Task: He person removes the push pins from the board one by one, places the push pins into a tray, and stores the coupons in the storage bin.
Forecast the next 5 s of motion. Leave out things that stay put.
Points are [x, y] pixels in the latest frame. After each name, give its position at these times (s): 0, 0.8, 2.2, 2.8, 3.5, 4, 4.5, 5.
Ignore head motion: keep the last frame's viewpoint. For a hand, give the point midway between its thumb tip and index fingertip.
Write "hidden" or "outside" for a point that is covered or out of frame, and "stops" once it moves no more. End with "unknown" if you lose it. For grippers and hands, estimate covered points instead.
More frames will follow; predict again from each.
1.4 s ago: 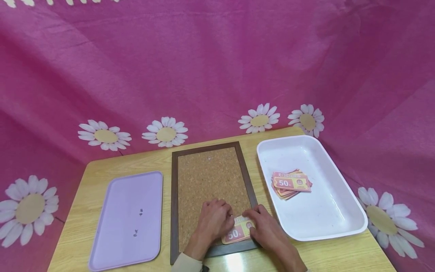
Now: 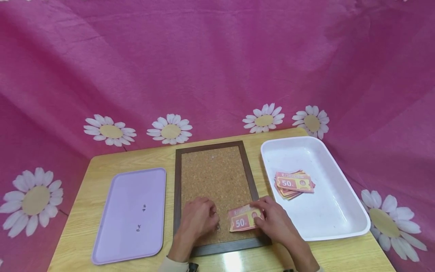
red and yellow 50 coupon: [246, 218] [252, 209] [268, 188] [273, 180] [279, 170] [287, 166] [289, 167] [289, 178]
left hand: [217, 210] [211, 211] [182, 206] [168, 203] [155, 202] [146, 206] [142, 210] [144, 218]
right hand: [254, 208] [260, 202] [278, 181] [282, 174] [289, 166] [296, 162] [298, 164] [296, 173]

